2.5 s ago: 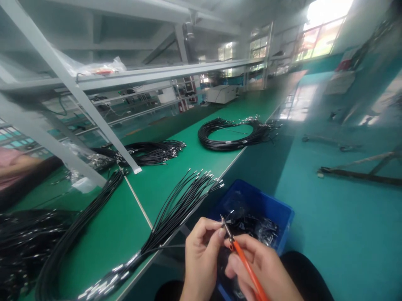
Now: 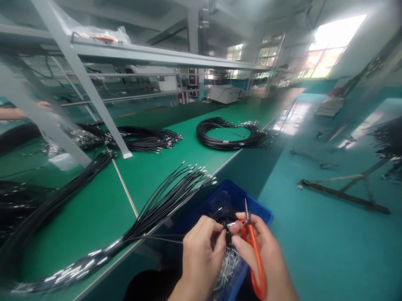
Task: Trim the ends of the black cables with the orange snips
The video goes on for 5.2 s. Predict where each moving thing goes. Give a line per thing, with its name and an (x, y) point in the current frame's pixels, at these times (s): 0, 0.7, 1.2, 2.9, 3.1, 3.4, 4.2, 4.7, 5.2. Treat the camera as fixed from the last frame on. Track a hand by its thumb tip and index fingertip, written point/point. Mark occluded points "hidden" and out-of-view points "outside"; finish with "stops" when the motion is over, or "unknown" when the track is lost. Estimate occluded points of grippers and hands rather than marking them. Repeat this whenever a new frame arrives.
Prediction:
orange snips: (252, 238) (242, 250) (256, 249) hidden hidden (261, 232) (245, 232) (243, 234) (242, 232)
black cable: (176, 241) (169, 244) (183, 260) hidden hidden hidden hidden hidden hidden
black cable: hidden hidden hidden (166, 224) (164, 238) (175, 247) (174, 237) (166, 242) (162, 242)
left hand: (220, 230)/(223, 237) (222, 229)/(216, 234) (236, 260)/(236, 262) (219, 211)/(223, 198) (227, 234)/(236, 230) (231, 240)/(236, 241) (229, 229)/(225, 236) (224, 232)/(224, 237) (212, 227)/(214, 229)
right hand: (232, 231)/(240, 217) (236, 253)/(225, 251) (240, 250)/(238, 235) unknown

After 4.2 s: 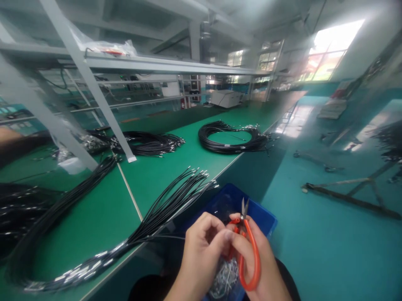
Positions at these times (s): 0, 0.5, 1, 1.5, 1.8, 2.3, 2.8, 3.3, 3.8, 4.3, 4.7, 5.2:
orange snips: (246, 234) (244, 236) (243, 234) (241, 233) (253, 237) (244, 237) (234, 245) (233, 248) (232, 251) (236, 254) (233, 255) (250, 236)
black cable: (177, 238) (169, 243) (166, 243) (170, 239) (167, 243) (169, 243) (170, 244) (164, 236) (171, 234) (171, 235) (173, 235) (175, 238)
left hand: (230, 231)/(226, 238) (225, 233)/(225, 238) (214, 228)/(215, 231) (222, 239)/(222, 236) (221, 237)/(217, 239) (224, 237)/(218, 241) (224, 237)/(219, 242) (215, 226)/(211, 226) (218, 229)/(218, 227) (218, 228)/(219, 230) (217, 228)/(221, 232) (222, 234)/(225, 240)
right hand: (229, 227)/(234, 218) (231, 229)/(231, 219) (230, 225)/(230, 217) (228, 224)/(227, 218) (232, 225)/(240, 212) (226, 225)/(232, 216) (227, 234)/(226, 228) unknown

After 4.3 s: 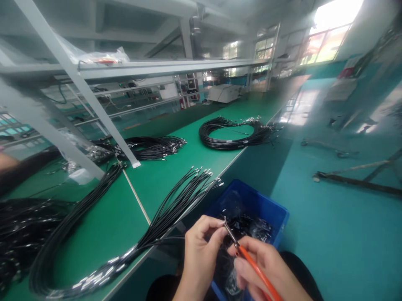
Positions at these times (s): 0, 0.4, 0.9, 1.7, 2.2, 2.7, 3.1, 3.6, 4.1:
orange snips: (245, 253) (242, 254) (259, 234) (259, 254) (250, 252) (259, 250) (229, 241) (266, 227) (274, 241)
black cable: (178, 238) (179, 238) (183, 240) (170, 245) (170, 246) (175, 247) hidden hidden hidden
black cable: hidden hidden hidden hidden hidden hidden (169, 236) (214, 216) (192, 250)
left hand: (224, 228)/(226, 229) (224, 227)/(228, 232) (229, 233)/(233, 240) (224, 229)/(219, 233) (227, 235)/(221, 238) (232, 240)/(231, 242) (192, 230)/(197, 231) (213, 224)/(215, 216) (248, 240)/(246, 246)
right hand: (229, 258)/(231, 258) (229, 267)/(232, 264) (239, 225)/(246, 213) (252, 258)/(239, 246) (244, 262)/(233, 253) (245, 262)/(243, 249) (220, 235)/(222, 222) (252, 214)/(254, 209) (253, 232)/(259, 217)

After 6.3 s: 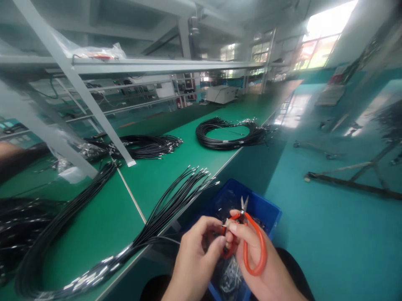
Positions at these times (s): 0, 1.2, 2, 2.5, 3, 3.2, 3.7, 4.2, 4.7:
orange snips: (246, 231) (234, 251) (239, 253) (240, 248) (257, 237) (258, 234) (258, 246) (246, 250) (255, 254)
black cable: (174, 241) (168, 236) (174, 237) (177, 236) (181, 236) (185, 236) (177, 238) (175, 239) (183, 246)
left hand: (221, 232)/(224, 232) (214, 224)/(214, 225) (220, 225)/(220, 228) (219, 227)/(223, 231) (225, 231)/(228, 236) (229, 235)/(232, 242) (222, 228)/(219, 236) (223, 230)/(220, 237) (232, 247)/(232, 250)
right hand: (233, 221)/(235, 216) (219, 262)/(218, 251) (225, 259)/(225, 258) (225, 251)/(226, 256) (239, 238)/(242, 224) (239, 223)/(242, 215) (245, 251)/(236, 234) (237, 252)/(230, 254) (239, 268)/(238, 255)

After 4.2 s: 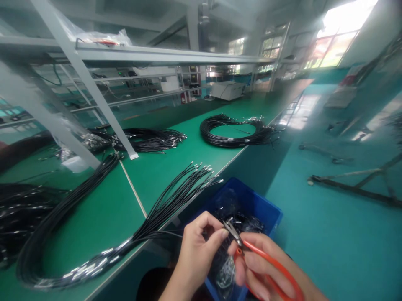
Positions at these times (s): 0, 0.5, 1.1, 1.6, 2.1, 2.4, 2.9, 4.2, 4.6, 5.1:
orange snips: (250, 253) (259, 257) (279, 238) (277, 232) (276, 235) (272, 233) (258, 235) (254, 228) (257, 241) (241, 237)
black cable: (176, 236) (183, 243) hidden hidden hidden hidden hidden hidden hidden hidden
black cable: hidden hidden (180, 230) (188, 229) (190, 246) (189, 246) (180, 242) stops
left hand: (226, 230)/(223, 237) (234, 247)/(233, 251) (173, 214)/(174, 216) (244, 223)/(248, 223) (249, 236)/(245, 243) (249, 237)/(243, 243) (239, 230)/(238, 238) (233, 235)/(229, 241) (231, 232)/(229, 240) (229, 231)/(227, 236)
right hand: (241, 254)/(232, 255) (242, 271)/(241, 256) (260, 226)/(258, 216) (259, 221)/(262, 212) (255, 223)/(260, 211) (252, 223)/(256, 212) (243, 229)/(243, 217) (235, 217)/(243, 206) (240, 226)/(247, 214) (236, 230)/(233, 218)

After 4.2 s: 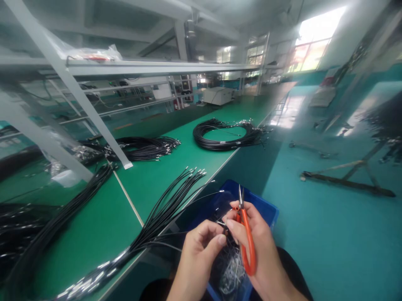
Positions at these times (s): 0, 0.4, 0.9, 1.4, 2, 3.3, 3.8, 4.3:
orange snips: (245, 225) (248, 237) (234, 235) (234, 249) (234, 246) (243, 228) (244, 232) (231, 238)
black cable: (176, 248) (175, 247) (175, 248) (170, 239) (175, 240) (180, 243) (174, 245) (175, 247)
left hand: (226, 234)/(224, 241) (225, 232)/(223, 240) (223, 231)/(221, 236) (217, 224)/(215, 225) (220, 225)/(220, 228) (224, 230)/(227, 237) (223, 231)/(221, 240) (220, 234)/(222, 242)
right hand: (227, 216)/(234, 205) (233, 225)/(239, 213) (230, 230)/(224, 217) (219, 260)/(219, 253) (218, 251)/(221, 248) (225, 220)/(232, 209) (223, 222)/(230, 216) (229, 235)/(223, 225)

